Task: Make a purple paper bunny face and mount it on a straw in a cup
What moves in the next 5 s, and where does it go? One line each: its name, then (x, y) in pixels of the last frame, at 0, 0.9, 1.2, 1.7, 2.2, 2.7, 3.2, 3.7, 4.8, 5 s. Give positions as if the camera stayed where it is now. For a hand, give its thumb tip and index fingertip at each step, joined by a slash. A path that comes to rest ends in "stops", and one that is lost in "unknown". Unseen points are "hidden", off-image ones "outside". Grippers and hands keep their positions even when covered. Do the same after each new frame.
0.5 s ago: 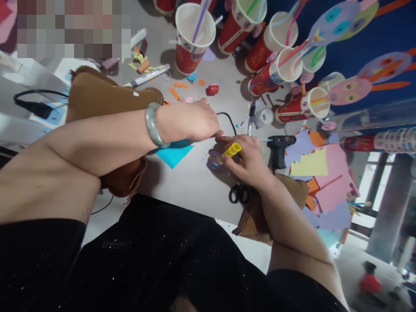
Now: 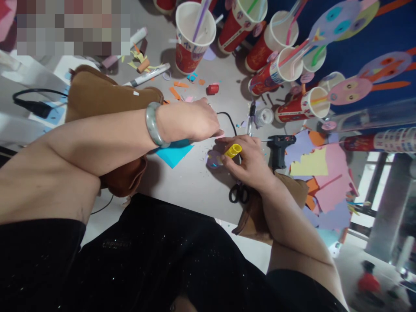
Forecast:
yellow glue stick: (232, 151) (232, 150) (241, 143) (231, 140) (233, 139) (240, 138) (234, 137) (289, 125) (276, 131) (268, 130)
right hand: (220, 155)/(220, 152) (220, 154)/(220, 151) (229, 145)/(231, 146) (224, 142)/(224, 142) (223, 140)/(225, 141) (229, 139)/(232, 141) (224, 138)/(227, 142) (282, 130)/(284, 129) (268, 134)/(272, 130) (263, 124)/(268, 123)

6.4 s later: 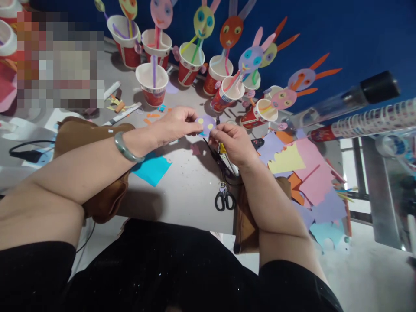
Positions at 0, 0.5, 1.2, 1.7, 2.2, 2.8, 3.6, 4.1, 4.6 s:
purple paper bunny face: (207, 127) (205, 122) (204, 122) (208, 137) (209, 146) (210, 148) (209, 149) (209, 146) (208, 144)
pink paper bunny ear: hidden hidden hidden (220, 130) (219, 133) (218, 135) (215, 134) (212, 130) (211, 130)
left hand: (202, 126)/(200, 129) (200, 124)/(197, 124) (202, 124)/(198, 124) (208, 139)/(203, 137) (208, 147)/(205, 146) (209, 145)/(205, 150) (205, 148)/(207, 148) (204, 145)/(204, 146) (207, 142)/(205, 144)
right hand: (208, 130)/(212, 138) (198, 144)/(194, 146) (205, 146)/(205, 148) (217, 128)/(228, 124) (217, 130)/(229, 122) (213, 133)/(224, 117) (208, 134)/(219, 120) (217, 128)/(220, 114) (206, 135)/(212, 137)

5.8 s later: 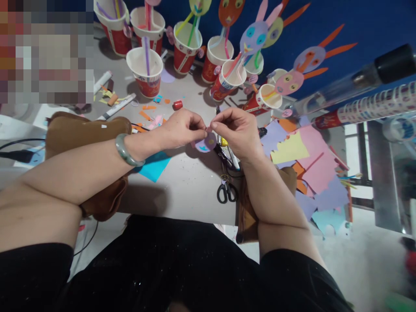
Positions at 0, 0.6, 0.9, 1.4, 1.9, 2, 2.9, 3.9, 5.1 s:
purple paper bunny face: (205, 141) (206, 136) (203, 136) (202, 134) (203, 133) (203, 134) (201, 123) (204, 131) (204, 133)
pink paper bunny ear: (210, 127) (210, 120) (207, 120) (206, 115) (206, 115) (205, 115) (200, 103) (203, 112) (201, 115)
pink paper bunny ear: (193, 144) (193, 144) (193, 144) (193, 144) (193, 144) (193, 144) hidden (218, 118) (214, 119)
left hand: (204, 134)/(203, 138) (208, 127)/(203, 130) (209, 119)/(207, 123) (214, 115)/(206, 120) (211, 118)/(205, 122) (210, 120)/(204, 122) (220, 100)/(203, 103) (209, 124)/(205, 111) (206, 127)/(206, 114)
right hand: (208, 123)/(212, 125) (205, 125)/(210, 129) (203, 126)/(207, 130) (205, 124)/(208, 129) (204, 123)/(210, 129) (204, 124)/(210, 128) (192, 139)/(194, 140) (215, 114)/(223, 109) (214, 113)/(220, 110)

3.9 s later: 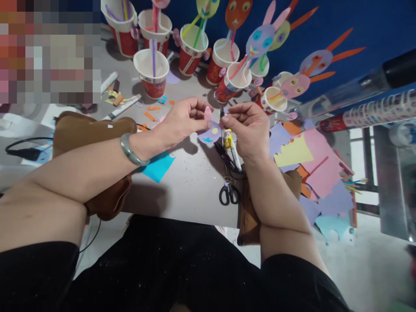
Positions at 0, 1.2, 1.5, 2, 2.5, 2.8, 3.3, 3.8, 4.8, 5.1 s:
purple paper bunny face: (209, 133) (209, 135) (209, 134) (208, 135) (207, 133) (208, 131) (207, 132) (207, 133) (207, 133) (211, 122)
left hand: (214, 126)/(210, 113) (211, 129)/(212, 116) (216, 127)/(210, 117) (216, 126)/(209, 117) (216, 126)/(210, 117) (219, 124)/(211, 114) (217, 123)/(209, 121) (213, 125)/(207, 128) (214, 124)/(207, 128) (212, 127)/(216, 113)
right hand: (220, 116)/(228, 112) (219, 115)/(225, 113) (214, 121)/(224, 113) (212, 122)/(224, 112) (211, 123)/(225, 111) (211, 123)/(219, 114) (211, 120)/(215, 126) (220, 116)/(219, 122) (215, 122)/(219, 122) (217, 121)/(219, 124)

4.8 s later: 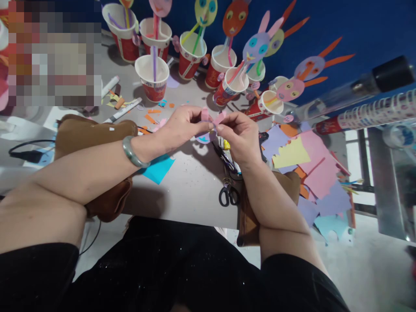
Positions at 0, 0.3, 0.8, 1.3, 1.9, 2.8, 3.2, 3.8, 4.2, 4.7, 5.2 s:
purple paper bunny face: (206, 135) (210, 124) (219, 121) (219, 127) (213, 134) (212, 135) stops
pink paper bunny ear: (205, 115) (207, 115) (206, 128) (211, 124) (210, 119) stops
pink paper bunny ear: (220, 117) (222, 121) (216, 138) (221, 135) (226, 120) stops
left hand: (213, 127)/(206, 130) (211, 129)/(215, 116) (213, 126)/(215, 102) (219, 125)/(214, 126) (219, 129)/(211, 128) (220, 125)/(210, 129) (215, 126)/(209, 130) stops
right hand: (214, 124)/(218, 124) (216, 124)/(218, 126) (219, 133)/(225, 133) (218, 129)/(226, 128) (219, 125)/(222, 124) (219, 123)/(220, 128) (218, 127)/(220, 123) (215, 126)/(219, 127) (217, 124)/(217, 128) (217, 124)/(217, 132) (213, 129)/(218, 126)

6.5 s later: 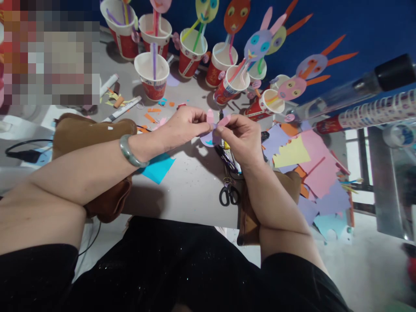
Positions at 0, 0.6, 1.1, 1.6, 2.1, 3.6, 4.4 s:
purple paper bunny face: (210, 137) (210, 140) (210, 136) (209, 134) (210, 132) (197, 162) (197, 167)
pink paper bunny ear: (210, 116) (210, 121) (209, 115) (210, 115) (211, 113) (191, 151) (192, 154)
pink paper bunny ear: (224, 121) (222, 126) (223, 119) (224, 119) (225, 118) (200, 151) (201, 154)
left hand: (215, 128)/(205, 131) (209, 131)/(205, 135) (211, 125)/(204, 131) (213, 124)/(209, 126) (214, 119)/(205, 126) (216, 108)/(205, 130) (202, 203)/(206, 180)
right hand: (213, 127)/(217, 129) (225, 116)/(223, 127) (213, 124)/(217, 130) (213, 123)/(220, 131) (215, 121)/(220, 130) (195, 155)/(204, 153) (224, 182)/(225, 178)

